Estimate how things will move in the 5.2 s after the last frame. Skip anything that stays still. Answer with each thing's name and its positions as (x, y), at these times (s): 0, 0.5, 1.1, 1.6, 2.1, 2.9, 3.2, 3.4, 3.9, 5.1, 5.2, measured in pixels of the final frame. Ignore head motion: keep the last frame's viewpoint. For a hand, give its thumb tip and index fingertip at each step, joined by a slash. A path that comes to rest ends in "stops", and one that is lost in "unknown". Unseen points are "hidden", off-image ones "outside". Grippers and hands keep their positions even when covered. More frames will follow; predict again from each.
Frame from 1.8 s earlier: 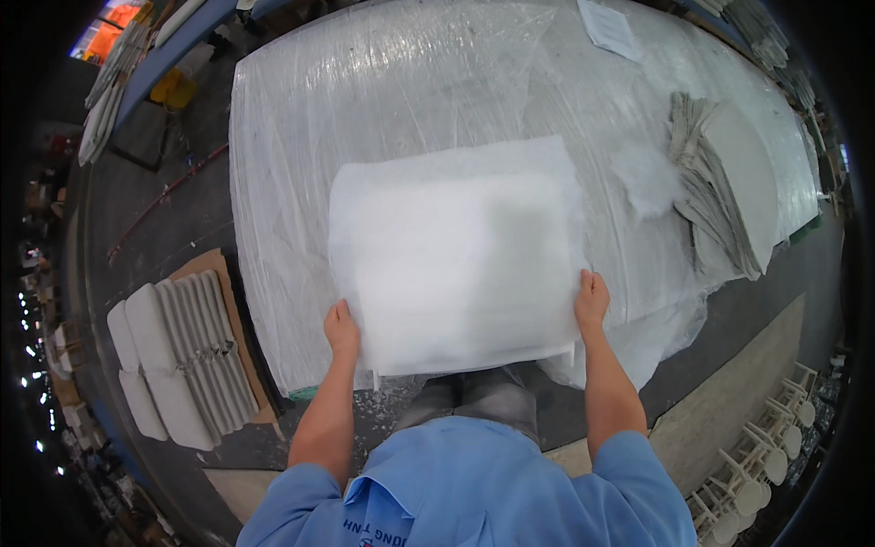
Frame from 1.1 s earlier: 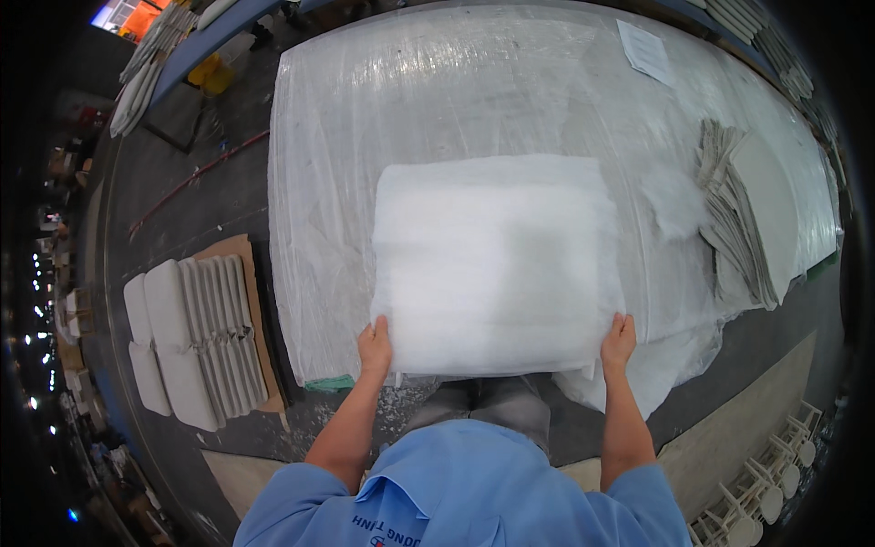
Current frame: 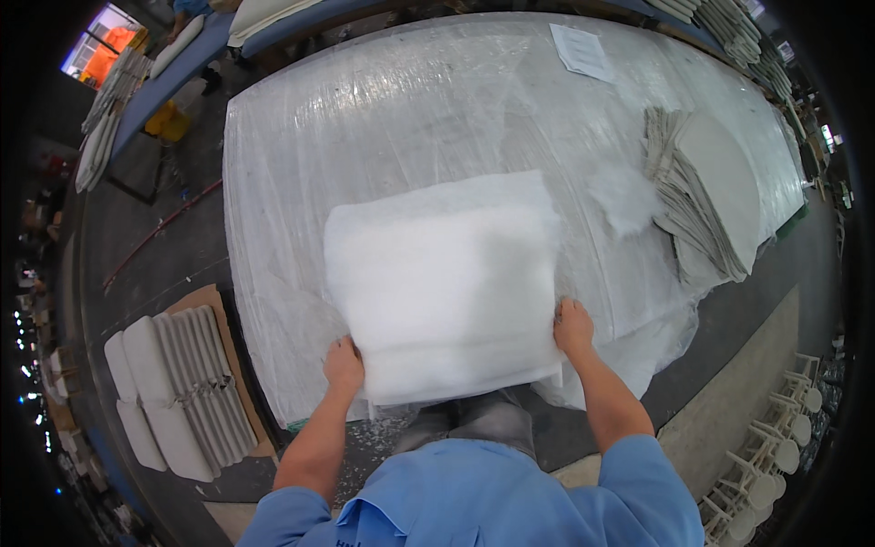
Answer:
left hand: (355, 346)/(352, 346) (355, 348)/(360, 352) (365, 350)/(363, 364) (334, 290)/(342, 301) (333, 287)/(337, 292) (318, 280)/(332, 286) (321, 239)/(336, 257) (326, 238)/(335, 252) (323, 249)/(329, 262) (362, 313)/(360, 323) (362, 313)/(360, 325)
right hand: (557, 314)/(562, 311) (557, 311)/(551, 328) (555, 308)/(558, 328) (559, 256)/(555, 268) (560, 251)/(559, 262) (568, 240)/(563, 248) (546, 206)/(542, 223) (548, 204)/(549, 222) (554, 212)/(553, 229) (537, 263)/(537, 268) (536, 262)/(535, 270)

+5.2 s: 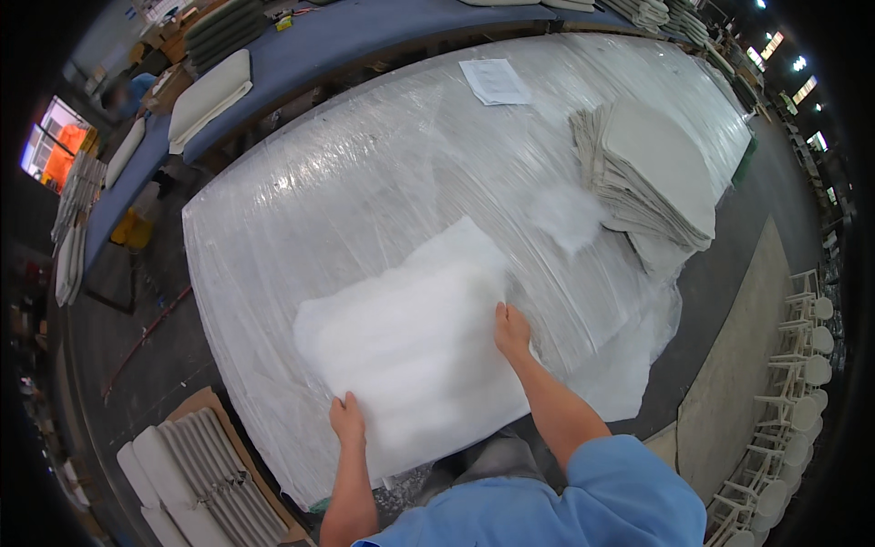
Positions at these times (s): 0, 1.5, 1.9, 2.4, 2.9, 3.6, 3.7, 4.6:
left hand: (349, 391)/(351, 402) (353, 435)/(359, 436) (371, 445)/(380, 443) (369, 438)/(371, 442) (369, 439)/(369, 436) (334, 421)/(335, 418) (333, 406)/(340, 405) (338, 401)/(340, 399)
right hand: (498, 304)/(500, 310) (543, 334)/(539, 355) (538, 344)/(535, 358) (533, 360)/(532, 368) (532, 359)/(535, 371) (538, 323)/(537, 324) (528, 313)/(525, 316) (513, 322)/(512, 330)

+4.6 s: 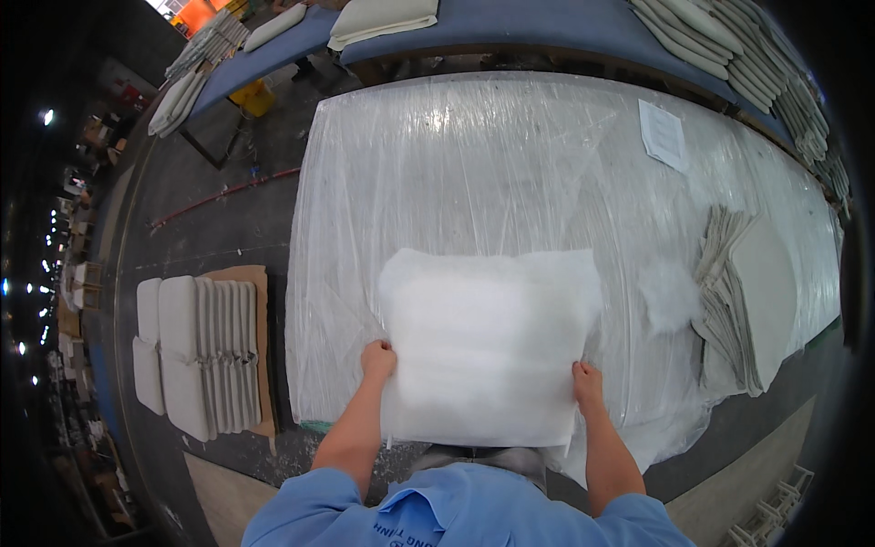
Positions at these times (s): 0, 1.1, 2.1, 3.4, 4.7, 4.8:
foam cushion wrapped in white batting: (484, 349) (486, 347) (486, 346) (513, 346) (473, 391) (480, 387)
left hand: (387, 346)/(389, 345) (375, 285)/(376, 288) (388, 367)/(394, 380) (341, 300)/(370, 285) (355, 333)/(375, 324) (367, 344)/(373, 325)
right hand: (574, 361)/(569, 367) (594, 303)/(592, 308) (578, 390)/(569, 397) (624, 397)/(623, 375) (549, 390)/(536, 375) (556, 389)/(542, 374)

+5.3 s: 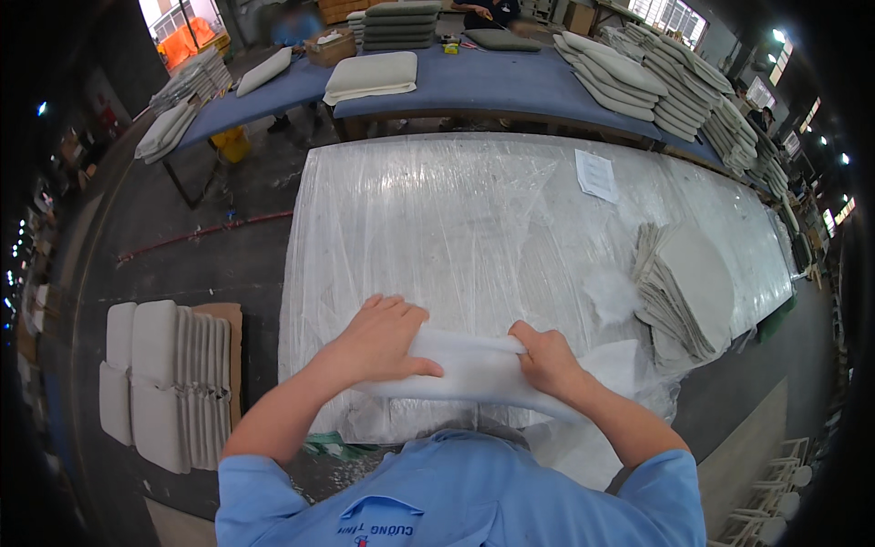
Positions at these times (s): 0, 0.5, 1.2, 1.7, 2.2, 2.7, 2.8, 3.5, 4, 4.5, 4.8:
foam cushion wrapped in white batting: (472, 369) (469, 385) (495, 371) (497, 373) (472, 385) (452, 396) (459, 394) (486, 401) (477, 382) (467, 357) (456, 336)
left hand: (436, 363)/(422, 316) (427, 351)/(421, 347) (500, 404)/(513, 369) (520, 410)/(520, 369) (567, 419)/(555, 386) (562, 433)/(544, 403) (562, 433)/(545, 405) (430, 382)/(426, 382) (381, 417)/(351, 405) (444, 330)/(459, 319) (451, 326)/(435, 303)
right hand: (525, 351)/(514, 340) (507, 370)/(505, 366) (543, 368)/(556, 369) (529, 360)/(541, 361) (531, 356)/(523, 369) (393, 379)/(388, 368) (398, 366)/(395, 361) (444, 369)/(461, 380) (455, 352)/(472, 362) (447, 301)/(447, 323) (455, 284)/(455, 303)

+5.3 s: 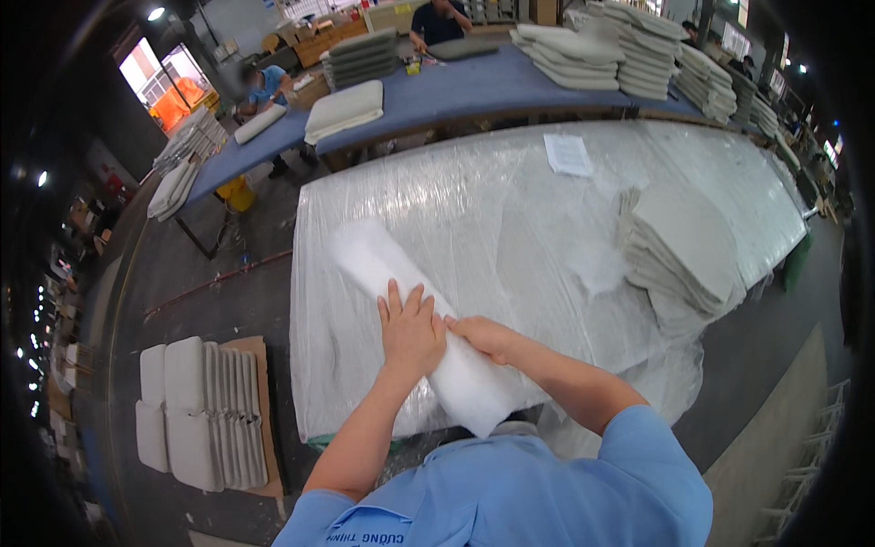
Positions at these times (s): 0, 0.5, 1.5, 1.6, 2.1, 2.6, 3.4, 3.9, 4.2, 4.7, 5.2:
left hand: (436, 318)/(428, 298) (463, 361)/(464, 336) (454, 364)/(457, 325) (454, 362)/(457, 322) (454, 363)/(460, 320) (460, 360)/(459, 311) (415, 311)/(398, 284) (413, 288)/(394, 266) (404, 271)/(387, 253) (375, 258)/(357, 245) (371, 260)/(355, 245)
right hand: (446, 316)/(443, 335) (453, 330)/(451, 338) (457, 357)/(463, 362) (452, 359)/(462, 366) (460, 353)/(468, 350) (441, 338)/(442, 337) (413, 296)/(425, 305) (405, 275)/(412, 292) (410, 266)/(415, 285) (383, 269)/(392, 285) (386, 268)/(394, 282)

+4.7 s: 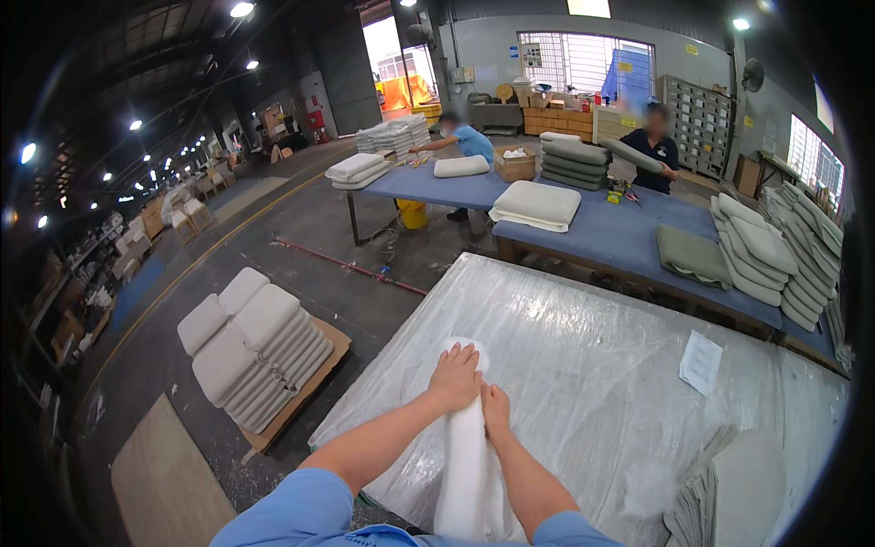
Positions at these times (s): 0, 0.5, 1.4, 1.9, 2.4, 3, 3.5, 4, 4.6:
foam cushion wrapped in white batting: (468, 440) (464, 453) (468, 457) (464, 462) (481, 450) (473, 459) (451, 456) (467, 439) (469, 430)
small scrap of white batting: hidden hidden (517, 438) (530, 450) (516, 450) (503, 487) (519, 430) (481, 341) (521, 325)
left hand: (479, 371)/(474, 349) (475, 371)/(472, 348) (473, 366)/(473, 345) (469, 367)/(469, 345) (480, 462)/(497, 436) (482, 475)/(496, 443) (471, 482)/(483, 446) (481, 491)/(497, 457) (491, 491)/(505, 452)
right hand: (481, 380)/(479, 396) (485, 379)/(484, 393) (538, 431)/(519, 436) (521, 448)/(524, 456) (507, 460)/(514, 455) (494, 496)/(503, 493) (512, 437)/(523, 436) (484, 348)/(493, 349) (520, 327)/(528, 327)

